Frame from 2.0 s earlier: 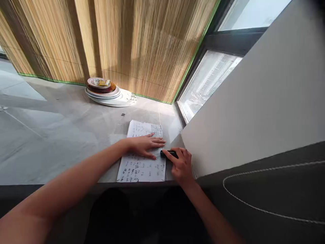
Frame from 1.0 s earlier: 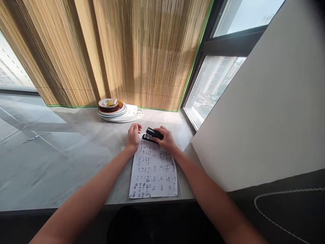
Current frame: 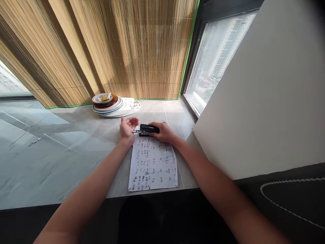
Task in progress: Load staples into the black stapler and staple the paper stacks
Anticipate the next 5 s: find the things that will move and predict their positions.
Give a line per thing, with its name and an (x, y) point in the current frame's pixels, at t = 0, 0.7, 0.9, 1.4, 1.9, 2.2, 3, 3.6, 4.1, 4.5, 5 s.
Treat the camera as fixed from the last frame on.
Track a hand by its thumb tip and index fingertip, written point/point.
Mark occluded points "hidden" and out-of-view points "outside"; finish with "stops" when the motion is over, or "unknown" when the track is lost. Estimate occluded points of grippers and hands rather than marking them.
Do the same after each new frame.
black stapler with orange button: (149, 129) (150, 123) (151, 121) (149, 133) (150, 136) (150, 136) (150, 136) (150, 136) (152, 125) (153, 124) (155, 124)
left hand: (120, 114)/(134, 119) (136, 118)/(142, 117) (136, 119)/(140, 118) (130, 113)/(129, 111) (143, 120)/(140, 113) (144, 122)/(143, 115) (130, 124)/(131, 123) (137, 116)/(136, 117) (141, 120)/(139, 118) (145, 125)/(144, 119) (146, 126)/(144, 119)
right hand: (150, 134)/(147, 127) (152, 126)/(142, 125) (154, 124)/(144, 124) (148, 137)/(146, 133) (145, 133)/(138, 127) (145, 132)/(137, 128) (171, 120)/(168, 120) (149, 143)/(146, 134) (152, 128)/(151, 122) stops

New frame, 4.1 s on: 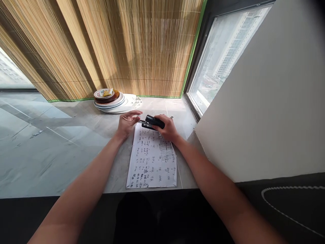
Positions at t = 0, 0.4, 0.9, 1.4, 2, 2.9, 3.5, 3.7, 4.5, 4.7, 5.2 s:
black stapler with orange button: (153, 123) (154, 122) (156, 122) (159, 121) (156, 127) (117, 143) (117, 143) (117, 143) (146, 135) (167, 141) (186, 161)
stack of handwritten white paper: (152, 155) (152, 155) (152, 155) (152, 155) (152, 155) (152, 155) (119, 172) (149, 162) stops
short piece of staples: (172, 117) (172, 117) (172, 117) (172, 117) (172, 117) hidden hidden (126, 120) stops
left hand: (142, 117)/(141, 114) (146, 122)/(145, 116) (147, 123)/(145, 117) (144, 120)/(143, 116) (147, 129)/(149, 119) (128, 113)/(127, 111) (59, 114)/(76, 126) (67, 113)/(79, 124) (146, 125)/(145, 129) (148, 125)/(147, 128) (169, 155)/(178, 144)
right hand: (153, 126)/(152, 120) (153, 125)/(153, 119) (153, 125)/(155, 119) (156, 123)/(157, 116) (153, 130)/(152, 123) (158, 120)/(155, 121) (126, 127)/(124, 122) (131, 127)/(129, 118) (151, 138)/(146, 129) (172, 140)/(167, 130) (192, 159)/(185, 149)

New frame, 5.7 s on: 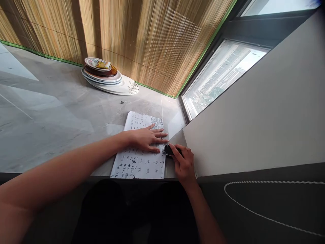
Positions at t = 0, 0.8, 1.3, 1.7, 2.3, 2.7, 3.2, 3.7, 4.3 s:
black stapler with orange button: (172, 151) (170, 151) (170, 151) (174, 148) (172, 119) (150, 117) (147, 120) (149, 120) (150, 121)
left hand: (160, 153)/(171, 143) (161, 154)/(171, 144) (160, 153)/(170, 144) (159, 154)/(170, 140) (147, 111)/(151, 109) (132, 105)/(134, 105) (133, 103)/(135, 104) (132, 101)/(134, 104) (131, 100)/(135, 105)
right hand: (176, 156)/(170, 143) (174, 156)/(169, 144) (177, 158)/(164, 145) (176, 152)/(176, 140) (169, 119)/(174, 116) (146, 120)/(148, 115) (145, 120)/(145, 116) (168, 106)/(165, 113) (157, 113)/(165, 117)

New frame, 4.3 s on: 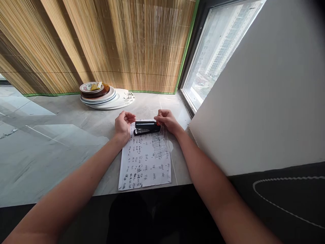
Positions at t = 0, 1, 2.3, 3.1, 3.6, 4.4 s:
black stapler with orange button: (147, 127) (146, 115) (147, 129) (147, 129) (147, 129) (149, 121)
left hand: (125, 111)/(130, 115) (128, 111)/(135, 111) (138, 109)/(140, 108) (124, 119)/(128, 118) (125, 120)/(126, 118) (127, 110)/(131, 112)
right hand: (153, 118)/(163, 119) (150, 118)/(141, 115) (142, 121)/(133, 118) (162, 113)/(161, 118) (157, 108)/(152, 113) (145, 124)/(147, 119)

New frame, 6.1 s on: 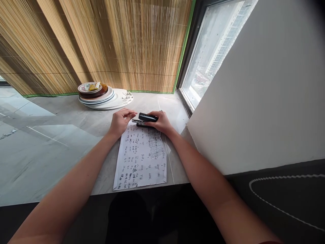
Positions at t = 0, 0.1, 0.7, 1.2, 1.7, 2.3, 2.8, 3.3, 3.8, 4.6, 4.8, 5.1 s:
black stapler with orange button: (147, 119) (147, 119) (148, 119) (149, 119) (151, 120) (132, 134) (152, 132) (152, 132) (152, 132) (143, 121) stops
stack of handwritten white paper: (141, 154) (141, 154) (141, 154) (141, 154) (141, 154) (141, 154) (159, 152) (125, 165) (140, 157) stops
left hand: (137, 113)/(137, 114) (137, 114)/(138, 113) (142, 119)/(140, 118) (142, 120)/(140, 119) (141, 123)/(141, 120) (108, 100)/(114, 110) (101, 100)/(103, 116) (83, 101)/(89, 117) (128, 108)/(126, 119) (131, 110)/(133, 114) (133, 113)/(134, 115) (133, 114)/(134, 115)
right hand: (144, 124)/(145, 118) (144, 123)/(145, 118) (144, 123)/(145, 118) (145, 123)/(146, 117) (149, 124)/(149, 119) (129, 138)/(129, 131) (155, 117)/(156, 114) (120, 124)/(117, 116) (144, 117)/(142, 114) (143, 122)/(142, 116) (144, 115)/(144, 112) (152, 113)/(152, 114)

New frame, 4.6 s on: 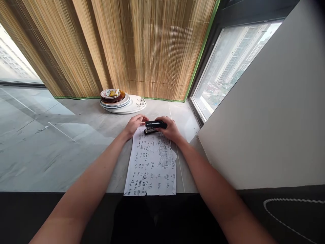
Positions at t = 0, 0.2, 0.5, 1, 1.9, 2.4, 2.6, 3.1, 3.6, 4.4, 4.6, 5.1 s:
black stapler with orange button: (155, 127) (154, 126) (155, 126) (155, 126) (155, 118) (155, 119) (155, 119) (156, 126) (153, 136) stops
short piece of staples: hidden hidden hidden hidden hidden hidden hidden hidden hidden hidden (162, 117) (173, 120)
silver strip of staples: hidden hidden hidden hidden hidden hidden hidden hidden (150, 122) (148, 121) (136, 118) (135, 119)
left hand: (146, 116)/(147, 119) (148, 119)/(148, 120) (147, 119)/(147, 120) (141, 116)/(143, 116) (141, 113)/(145, 115) (143, 116)/(147, 116) (143, 116)/(146, 115) (142, 113)/(142, 112) (151, 122)/(148, 120) (150, 120)/(147, 119) (133, 108)/(135, 113) (136, 121)/(138, 120)
right hand: (156, 128)/(155, 122) (158, 121)/(157, 118) (165, 119)/(165, 120) (165, 119)/(165, 120) (160, 121)/(154, 118) (158, 122)/(149, 120) (159, 122)/(149, 120) (154, 128)/(155, 122) (153, 126)/(150, 124) (152, 125)/(148, 122) (163, 117)/(160, 118) (173, 120)/(170, 119)

